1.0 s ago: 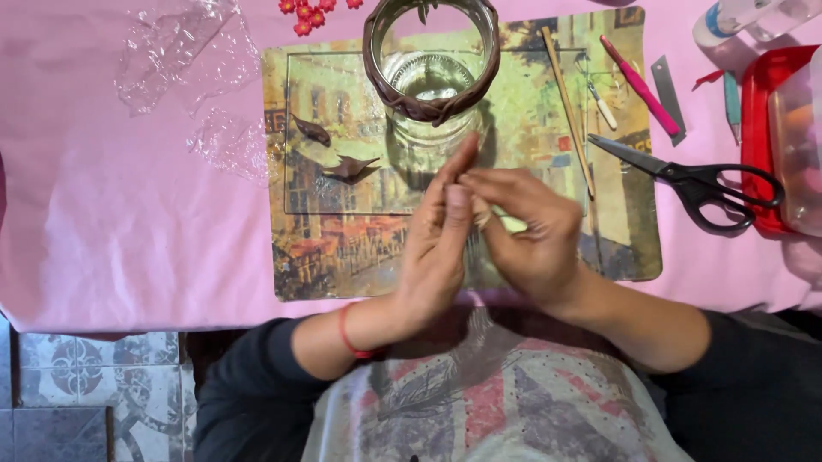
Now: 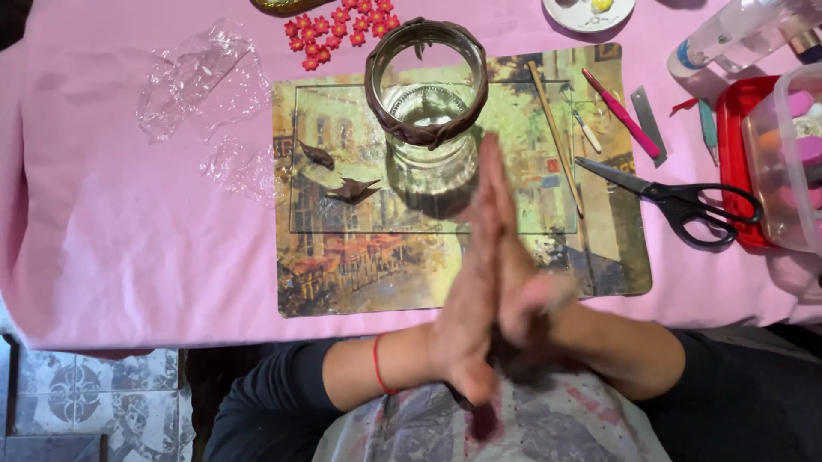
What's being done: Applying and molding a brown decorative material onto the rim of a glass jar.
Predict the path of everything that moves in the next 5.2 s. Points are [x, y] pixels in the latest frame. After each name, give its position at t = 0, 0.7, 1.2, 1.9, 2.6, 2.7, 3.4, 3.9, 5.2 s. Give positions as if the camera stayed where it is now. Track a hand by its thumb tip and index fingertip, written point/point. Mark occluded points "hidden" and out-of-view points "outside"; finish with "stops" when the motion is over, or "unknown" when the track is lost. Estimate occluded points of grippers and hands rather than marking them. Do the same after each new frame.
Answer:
small rolled strip of brown clay: hidden hidden [460, 181] [442, 149] [438, 134] [437, 134] [443, 134] [452, 131] [444, 133]
left hand: [475, 374]/[504, 209] [375, 286]/[395, 144] [424, 184]/[418, 145] [450, 161]/[444, 108] [445, 141]/[443, 126] [446, 141]/[443, 126] [451, 140]/[444, 127] [446, 138]/[444, 127] [462, 154]/[446, 123]
right hand: [506, 335]/[485, 173] [477, 344]/[429, 235] [476, 193]/[479, 177] [463, 152]/[458, 145] [454, 134]/[450, 138] [453, 130]/[448, 132] [469, 134]/[459, 123] [484, 127]/[470, 115] [464, 120]/[450, 110]

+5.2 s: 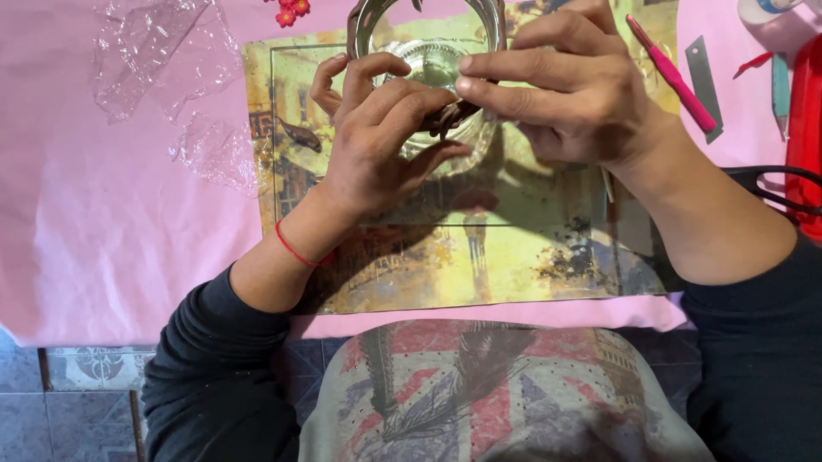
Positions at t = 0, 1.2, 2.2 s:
left hand: [474, 139]/[454, 101] [444, 129]/[422, 91] [451, 127]/[428, 92]
right hand: [478, 97]/[460, 84] [452, 131]/[452, 101] [443, 114]/[456, 99]

